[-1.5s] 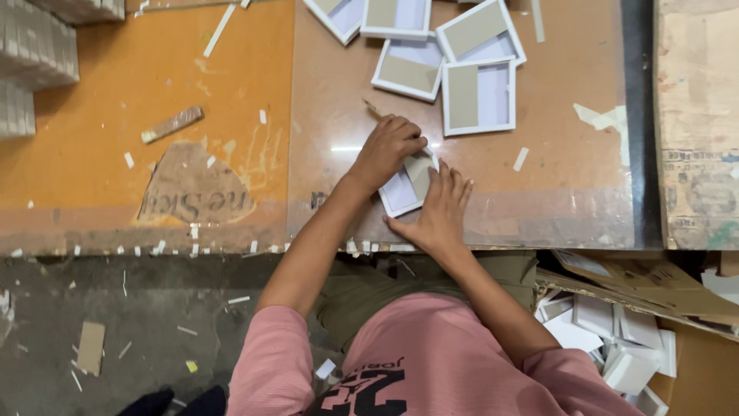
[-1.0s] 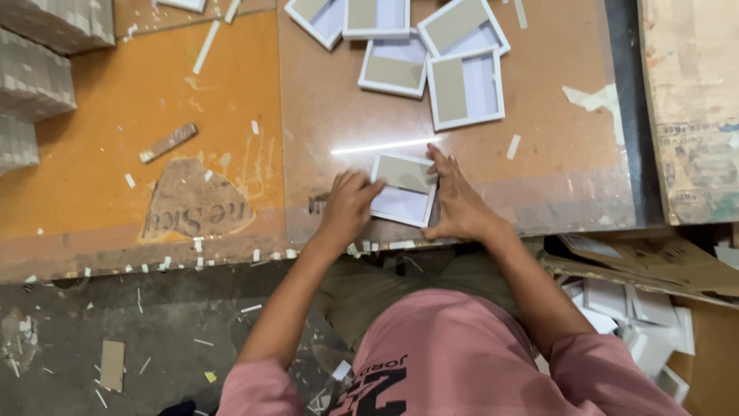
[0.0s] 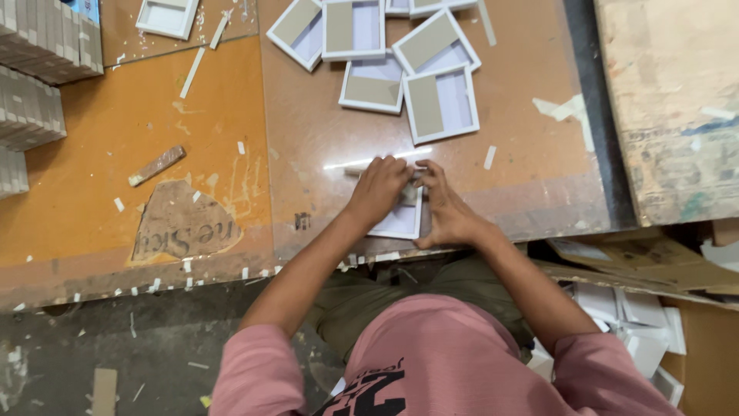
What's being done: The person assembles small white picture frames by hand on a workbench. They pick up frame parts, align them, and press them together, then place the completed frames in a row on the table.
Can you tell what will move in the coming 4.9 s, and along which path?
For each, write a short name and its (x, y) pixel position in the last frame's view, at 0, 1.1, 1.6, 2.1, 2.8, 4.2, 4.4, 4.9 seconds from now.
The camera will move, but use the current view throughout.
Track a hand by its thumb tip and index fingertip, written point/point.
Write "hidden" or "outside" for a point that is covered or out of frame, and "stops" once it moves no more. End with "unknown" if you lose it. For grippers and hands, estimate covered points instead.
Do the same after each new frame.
flat wooden smoothing stick: (372, 172) (355, 239) (362, 258) (312, 212) (362, 217) (349, 218) (342, 228) (366, 218)
small white picture frame: (394, 207) (375, 198) (356, 194) (349, 208) (411, 240) hidden hidden hidden
small white picture frame: (441, 104) (441, 104) (441, 104) (441, 104) (441, 104) (441, 104) (428, 124) (378, 210)
left hand: (402, 184)/(412, 173) (376, 237)/(376, 214) (356, 242)/(356, 221) (338, 210)/(338, 185) (397, 216)/(406, 190) (339, 194)/(344, 195) (329, 205)/(336, 203) (371, 218)/(378, 195)
right hand: (416, 240)/(418, 175) (400, 230)/(385, 195) (368, 229)/(354, 205) (367, 207)/(358, 194) (451, 209)/(416, 203) (482, 203)/(491, 174) (415, 159)/(418, 152) (390, 243)/(384, 195)

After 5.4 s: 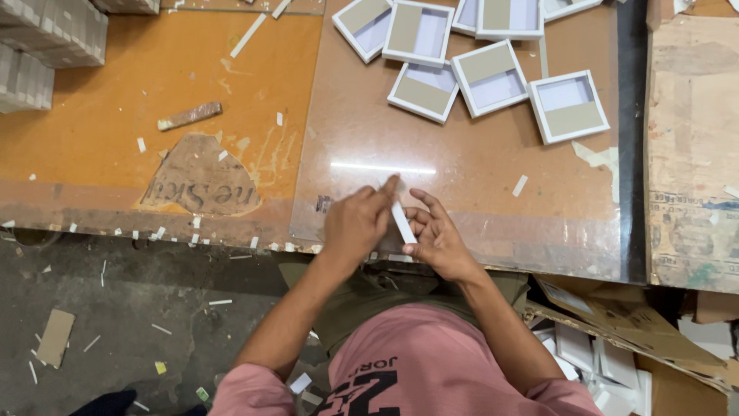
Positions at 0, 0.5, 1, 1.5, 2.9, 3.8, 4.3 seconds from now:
flat wooden smoothing stick: (381, 196) (345, 153) (383, 206) (314, 126) (340, 159) (358, 177) (395, 242)
small white picture frame: (400, 217) (401, 208) (386, 189) (394, 184) (398, 210) (390, 211) (388, 218)
left hand: (388, 206)/(397, 181) (358, 137)/(359, 123) (396, 200)/(396, 177) (335, 125)/(328, 115) (364, 141)/(364, 131) (372, 163)/(358, 175) (414, 247)/(405, 215)
right hand: (405, 249)/(413, 190) (419, 219)/(424, 186) (404, 228)/(405, 204) (398, 208)/(404, 183) (392, 217)/(395, 196) (398, 237)/(396, 212) (402, 262)/(388, 220)

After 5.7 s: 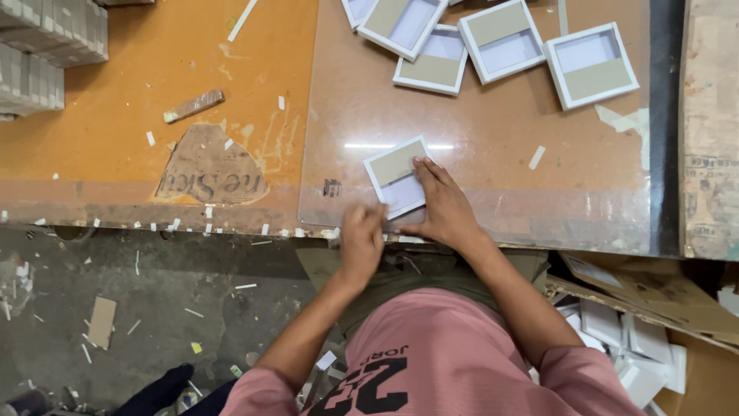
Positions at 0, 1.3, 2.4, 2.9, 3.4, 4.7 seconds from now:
flat wooden smoothing stick: (381, 236) (382, 132) (382, 193) (401, 138) (401, 219) (418, 190)
small white picture frame: (403, 178) (410, 176) (412, 178) (430, 187) (437, 182) (454, 196)
left hand: (377, 217)/(387, 201) (390, 140)/(394, 130) (394, 208)/(410, 196) (427, 148)/(443, 140) (401, 224)/(410, 211) (424, 181)/(424, 183)
right hand: (401, 227)/(419, 163) (376, 214)/(444, 162) (406, 214)/(443, 159) (421, 225)/(471, 168) (422, 228)/(481, 167) (431, 223)/(485, 179)

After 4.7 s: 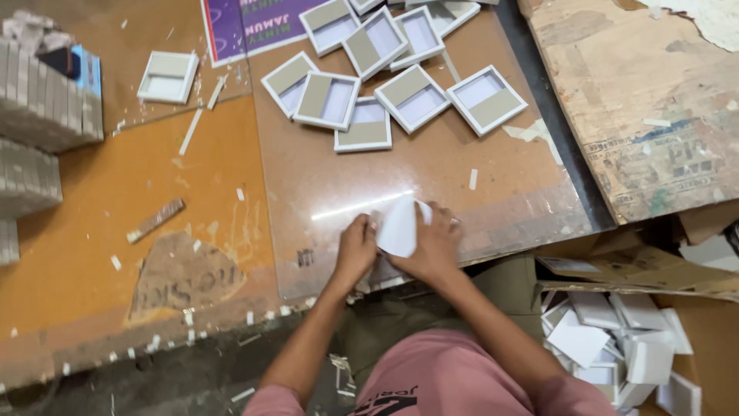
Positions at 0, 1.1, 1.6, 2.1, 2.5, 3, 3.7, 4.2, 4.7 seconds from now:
flat wooden smoothing stick: (369, 231) (384, 244) (416, 278) (368, 243) (328, 192) (377, 267) (294, 216) (360, 284) (281, 204)
small white picture frame: (401, 226) (425, 231) (401, 242) (379, 225) (388, 244) (378, 248) (361, 249) (344, 254) (363, 254)
left hand: (371, 222)/(373, 224) (374, 254)/(377, 222) (412, 286)/(423, 255) (358, 252)/(362, 235) (347, 211)/(339, 183) (384, 279)/(381, 250) (313, 210)/(305, 217) (388, 301)/(365, 258) (283, 202)/(276, 189)
right hand: (389, 256)/(421, 204) (426, 220)/(415, 212) (447, 208)/(391, 218) (383, 264)/(383, 251) (403, 272)/(407, 271) (400, 272)/(390, 248) (375, 277)/(371, 263) (377, 288)/(370, 280) (394, 263)/(370, 257)

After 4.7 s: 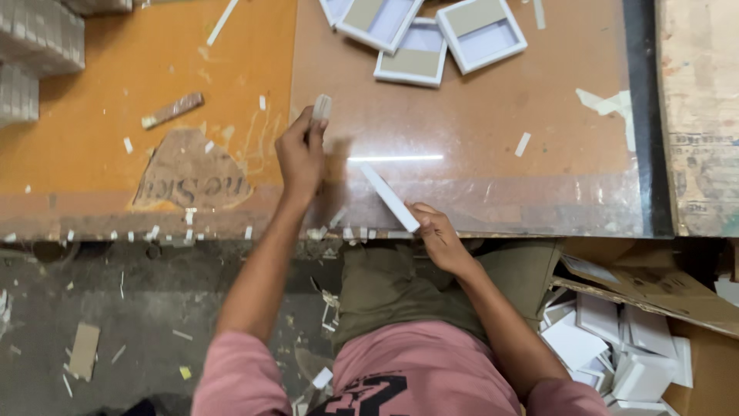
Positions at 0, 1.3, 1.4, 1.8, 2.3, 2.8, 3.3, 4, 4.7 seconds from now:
flat wooden smoothing stick: (316, 119) (383, 140) (389, 149) (377, 224) (354, 181) (347, 192) (389, 144) (421, 161) (366, 207)
small white picture frame: (389, 198) (415, 172) (416, 173) (399, 171) (411, 164) (419, 186) (422, 181) (420, 182) (414, 177)
left hand: (319, 117)/(314, 101) (406, 145)/(415, 132) (420, 142)/(430, 130) (381, 230)/(396, 224) (354, 186)/(363, 186) (367, 205)/(370, 191) (414, 158)/(422, 149) (438, 166)/(443, 157) (386, 225)/(401, 220)
right hand: (421, 215)/(394, 203) (419, 216)/(436, 170) (415, 204)/(456, 161) (423, 217)/(432, 176) (443, 183)/(461, 149) (429, 235)/(466, 175) (412, 237)/(461, 171) (416, 227)/(479, 167) (417, 230)/(444, 173)

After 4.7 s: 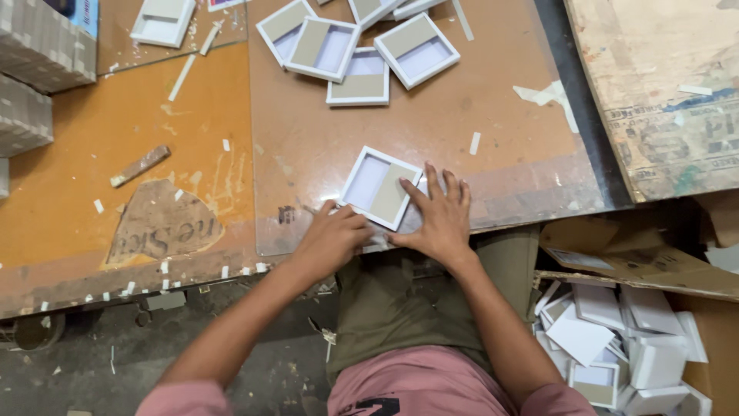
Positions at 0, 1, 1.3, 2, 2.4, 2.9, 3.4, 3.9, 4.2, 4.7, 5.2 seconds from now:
flat wooden smoothing stick: (337, 223) (292, 208) (370, 205) (377, 216) (364, 225) (285, 168) (368, 254) (291, 161) (324, 208) (365, 232) (331, 161)
small white picture frame: (417, 50) (422, 57) (398, 170) (360, 196) (341, 201) (352, 206) (354, 202) (354, 213) (360, 230) (360, 217) (377, 194)
left hand: (360, 237)/(373, 229) (308, 199)/(303, 187) (362, 224)/(366, 193) (385, 227)/(385, 198) (366, 230)/(363, 212) (296, 164)/(295, 172) (370, 259)/(370, 225) (320, 165)/(305, 134) (351, 229)/(337, 202) (359, 232)/(366, 213) (359, 165)/(368, 153)
right hand: (392, 238)/(406, 179) (403, 107)/(407, 89) (415, 209)/(407, 189) (376, 251)/(383, 223) (367, 235)/(368, 218) (370, 233)/(371, 212) (370, 260)/(366, 204) (366, 236)/(364, 211) (357, 272)/(350, 208) (375, 243)/(364, 211) (380, 244)/(410, 166)

